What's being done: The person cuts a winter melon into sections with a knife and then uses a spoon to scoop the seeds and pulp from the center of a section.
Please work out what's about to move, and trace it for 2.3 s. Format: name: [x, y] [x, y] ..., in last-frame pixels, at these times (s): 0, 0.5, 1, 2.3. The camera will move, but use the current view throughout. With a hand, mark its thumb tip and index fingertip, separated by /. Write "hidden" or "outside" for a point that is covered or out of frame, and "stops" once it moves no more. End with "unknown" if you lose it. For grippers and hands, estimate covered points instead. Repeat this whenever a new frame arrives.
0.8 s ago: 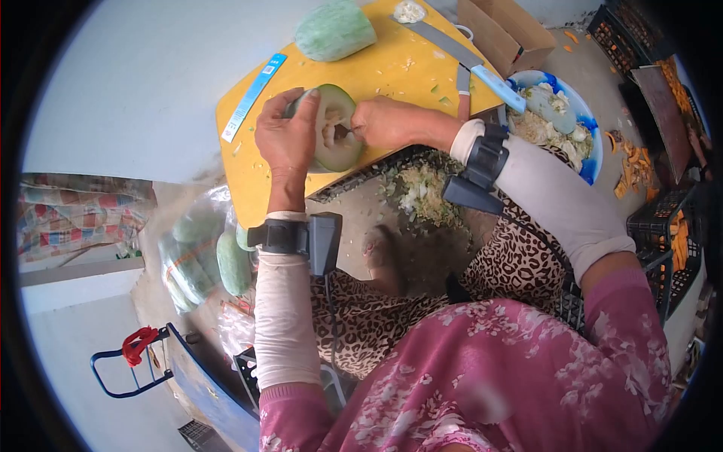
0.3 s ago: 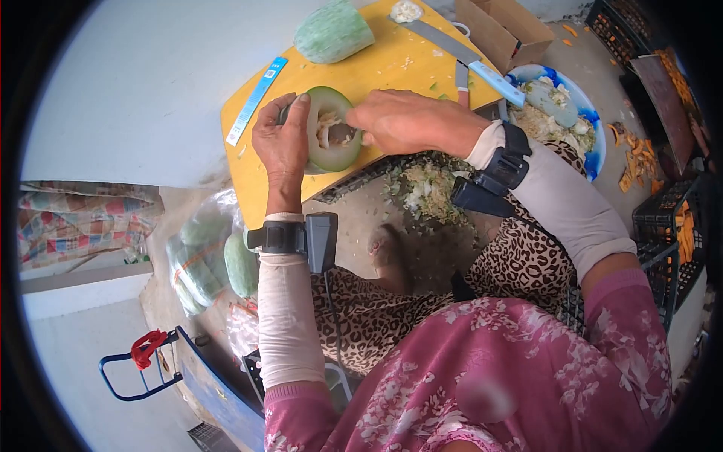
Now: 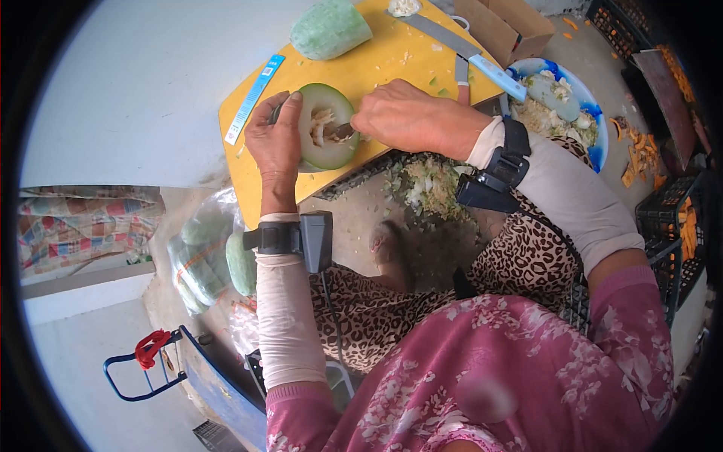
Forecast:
right hand: [378, 126]/[378, 125] [373, 120]/[374, 118] [356, 143]/[362, 141] [368, 125]/[377, 125]

